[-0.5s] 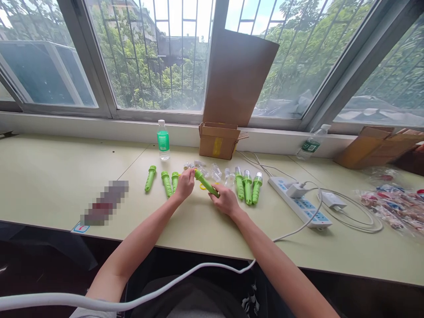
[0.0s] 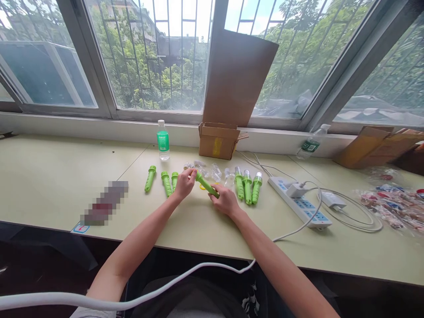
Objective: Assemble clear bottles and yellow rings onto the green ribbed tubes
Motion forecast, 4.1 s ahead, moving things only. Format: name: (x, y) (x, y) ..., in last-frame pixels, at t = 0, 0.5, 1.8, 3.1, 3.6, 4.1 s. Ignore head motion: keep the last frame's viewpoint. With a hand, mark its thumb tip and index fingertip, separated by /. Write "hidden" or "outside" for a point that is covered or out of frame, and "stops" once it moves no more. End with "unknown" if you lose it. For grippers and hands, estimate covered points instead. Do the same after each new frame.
yellow ring: (196, 174) (197, 173) (204, 181) stops
left hand: (197, 171)/(199, 173) (201, 173)/(197, 173) (210, 184)/(203, 184) stops

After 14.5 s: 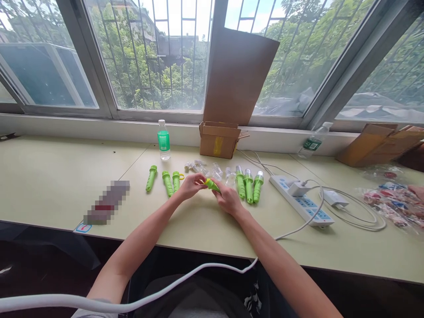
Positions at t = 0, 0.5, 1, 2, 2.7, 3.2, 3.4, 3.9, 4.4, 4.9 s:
right hand: (215, 192)/(211, 180) (215, 191)/(212, 178) (215, 191)/(212, 179) (215, 191)/(217, 191) (214, 191)/(217, 190) (212, 190)/(215, 190) (212, 191)/(215, 190) (212, 190)/(215, 189) (213, 190)/(213, 186) (213, 190)/(213, 186)

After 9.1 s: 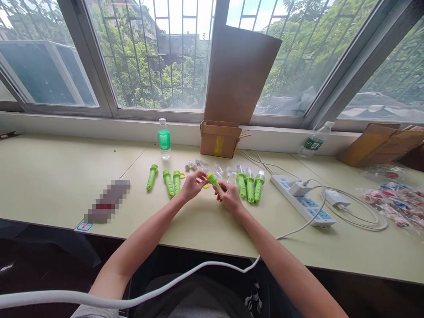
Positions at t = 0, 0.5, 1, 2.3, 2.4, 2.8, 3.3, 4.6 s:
green ribbed tube: (217, 185) (216, 187) (219, 190) (215, 189) (216, 187) (216, 191) (217, 193) (214, 188)
right hand: (213, 186)/(214, 189) (215, 185)/(215, 195) (212, 190)/(214, 187) (211, 192)/(214, 189) (211, 192)/(214, 189) (210, 193)/(213, 191) (209, 193)/(210, 192) (212, 188)/(217, 198)

